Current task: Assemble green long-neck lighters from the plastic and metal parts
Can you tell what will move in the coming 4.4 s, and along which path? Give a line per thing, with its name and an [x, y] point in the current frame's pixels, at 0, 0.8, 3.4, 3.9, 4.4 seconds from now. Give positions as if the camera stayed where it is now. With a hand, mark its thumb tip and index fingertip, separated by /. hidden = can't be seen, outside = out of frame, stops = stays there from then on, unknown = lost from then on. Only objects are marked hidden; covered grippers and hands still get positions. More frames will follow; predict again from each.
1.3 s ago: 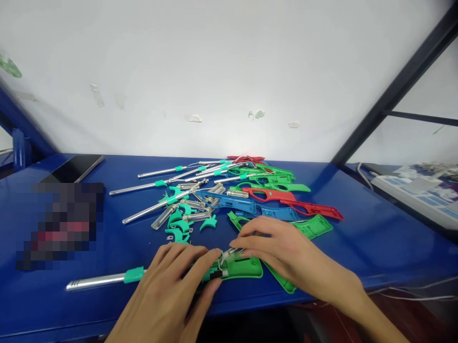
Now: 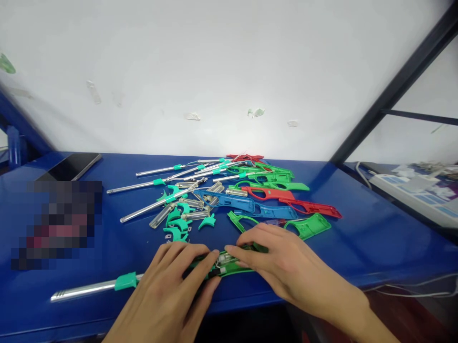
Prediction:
green lighter cover shell: [252, 238] [252, 238] [242, 284] [233, 314] [211, 266]
right hand: [245, 255]/[226, 255] [248, 256]/[234, 245] [296, 304]/[305, 290] [275, 275]/[268, 279] [243, 268]/[237, 248]

